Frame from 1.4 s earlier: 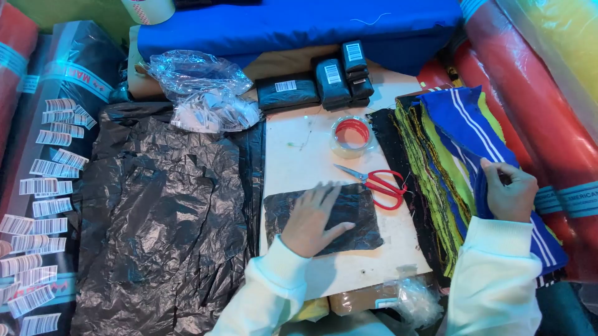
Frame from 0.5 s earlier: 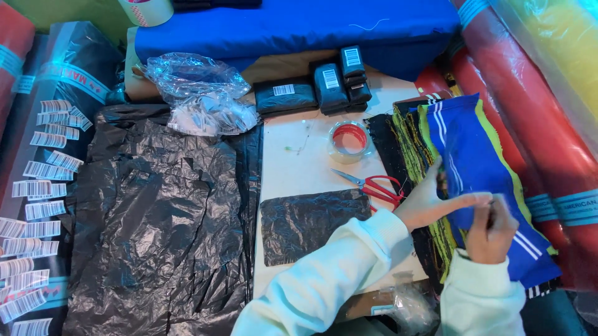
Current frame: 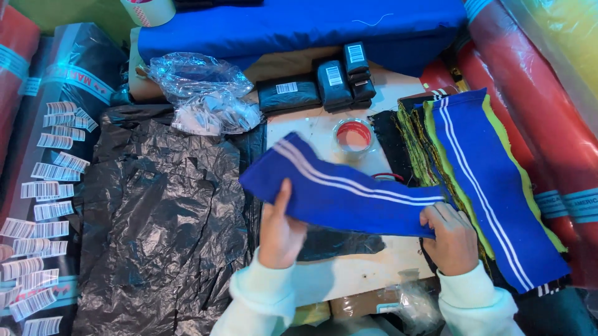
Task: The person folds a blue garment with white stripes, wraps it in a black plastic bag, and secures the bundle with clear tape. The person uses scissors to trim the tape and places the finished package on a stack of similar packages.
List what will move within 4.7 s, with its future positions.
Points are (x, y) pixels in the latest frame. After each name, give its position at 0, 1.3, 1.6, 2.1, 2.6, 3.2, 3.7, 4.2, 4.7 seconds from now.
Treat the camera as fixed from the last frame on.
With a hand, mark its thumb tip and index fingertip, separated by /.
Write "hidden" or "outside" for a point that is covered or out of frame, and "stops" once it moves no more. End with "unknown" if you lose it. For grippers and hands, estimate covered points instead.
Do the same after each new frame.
blue fabric piece with white stripes: (341, 196) (336, 233) (336, 232) (340, 233) (336, 216) (339, 224) (334, 224) stops
left hand: (284, 185)/(285, 168) (315, 230)/(305, 213) (300, 225)/(293, 206) (302, 226)/(299, 221) (288, 220)/(287, 217) (290, 225)/(299, 221) (293, 239)/(296, 229) (289, 229)/(282, 221) (291, 224)/(282, 216)
right hand: (431, 232)/(427, 226) (358, 233)/(353, 210) (366, 225)/(369, 203) (365, 227)/(372, 193) (376, 217)/(387, 213) (361, 219)/(363, 209) (365, 202)/(366, 187) (360, 218)/(351, 210) (357, 220)/(351, 207)

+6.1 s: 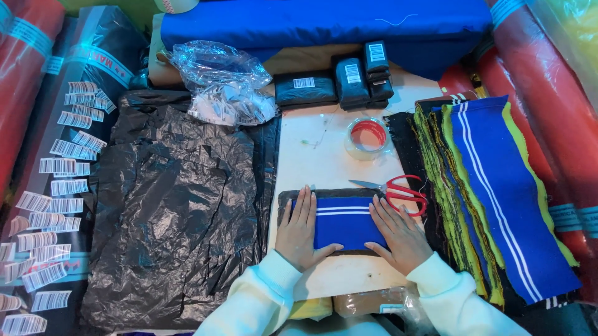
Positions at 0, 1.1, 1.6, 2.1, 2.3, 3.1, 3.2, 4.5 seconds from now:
blue fabric piece with white stripes: (342, 223) (336, 221) (317, 224) (319, 226) (321, 228) (323, 232) (323, 233) (337, 215)
left hand: (344, 246)/(314, 193) (348, 228)/(337, 218) (292, 205)/(297, 201) (299, 213)/(300, 212) (302, 217)/(301, 214) (314, 244)/(306, 206) (316, 245)/(307, 207) (333, 229)/(331, 226)
right hand: (365, 244)/(369, 205) (358, 239)/(364, 236) (316, 233)/(320, 228) (300, 241)/(303, 235) (305, 242)/(305, 232) (326, 247)/(335, 210) (332, 249)/(350, 237) (344, 220)/(343, 219)

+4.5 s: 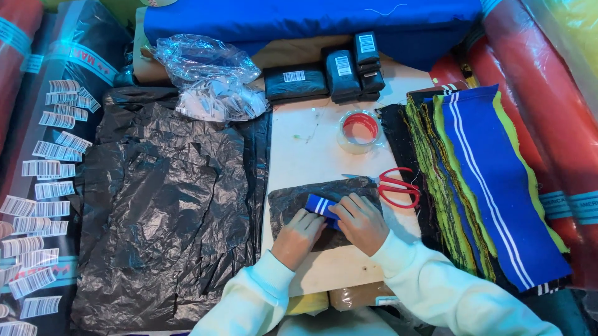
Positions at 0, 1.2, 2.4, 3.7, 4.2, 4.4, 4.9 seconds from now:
left hand: (326, 224)/(323, 221) (322, 224)/(321, 230) (328, 249)/(317, 238) (300, 234)/(302, 211) (306, 229)/(306, 217) (345, 264)/(348, 248) (329, 244)/(318, 216)
right hand: (336, 215)/(335, 213) (335, 216)/(340, 219) (342, 226)/(343, 219) (340, 216)/(344, 215) (341, 218)/(339, 209) (341, 218)/(338, 208) (336, 222)/(331, 218)

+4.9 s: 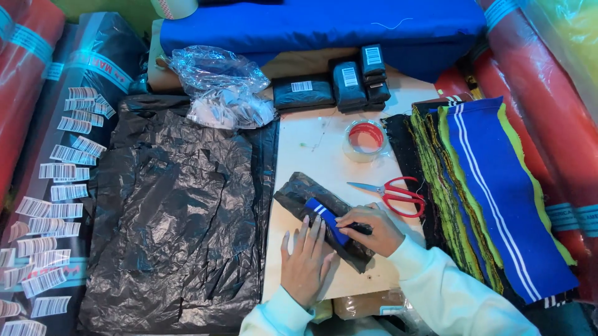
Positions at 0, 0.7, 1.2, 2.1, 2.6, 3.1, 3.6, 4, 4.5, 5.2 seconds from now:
left hand: (334, 253)/(324, 224) (329, 247)/(317, 213) (335, 252)/(318, 214) (320, 234)/(315, 215) (330, 243)/(311, 210) (334, 245)/(312, 205) (340, 255)/(310, 204) (336, 254)/(314, 198) (335, 259)/(317, 198) (334, 259)/(317, 199)
right hand: (342, 231)/(336, 226) (327, 239)/(316, 210) (325, 238)/(315, 209) (323, 239)/(320, 207) (329, 240)/(318, 210) (328, 239)/(318, 208) (327, 240)/(318, 209) (325, 240)/(319, 209) (341, 221)/(346, 203) (323, 219)/(331, 228)

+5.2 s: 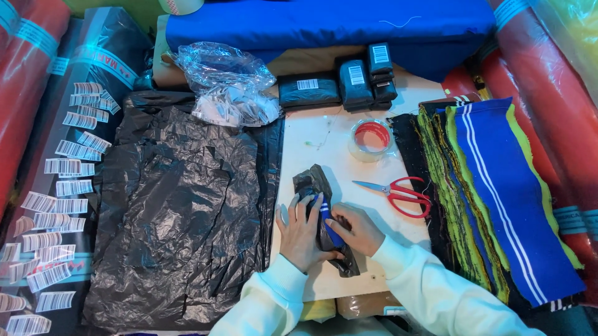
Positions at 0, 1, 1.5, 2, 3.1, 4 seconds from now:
left hand: (338, 257)/(321, 197) (327, 227)/(319, 219) (330, 233)/(322, 217) (321, 230)/(320, 216) (331, 242)/(316, 210) (338, 246)/(315, 208)
right hand: (328, 217)/(335, 226) (334, 221)/(329, 221) (335, 224)/(327, 206) (329, 227)/(323, 207) (326, 229)/(322, 212) (324, 234)/(321, 211)

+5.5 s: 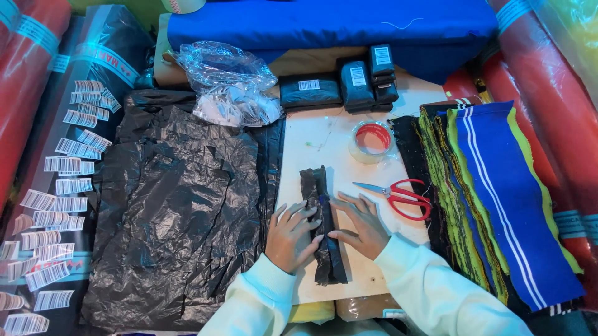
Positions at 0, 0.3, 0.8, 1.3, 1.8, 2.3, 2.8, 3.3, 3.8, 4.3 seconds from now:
left hand: (322, 236)/(318, 226) (324, 235)/(320, 224) (325, 236)/(320, 224) (327, 245)/(311, 214) (337, 250)/(317, 223) (323, 228)/(317, 220) (322, 229)/(314, 218) (313, 229)/(312, 226) (319, 213)/(324, 191) (321, 215)/(315, 209)
right hand: (331, 234)/(331, 204) (327, 234)/(322, 204) (330, 233)/(323, 211) (326, 231)/(318, 213) (324, 232)/(319, 212) (321, 244)/(319, 213) (334, 226)/(330, 204) (322, 244)/(333, 212) (329, 232)/(331, 204) (338, 216)/(335, 208)

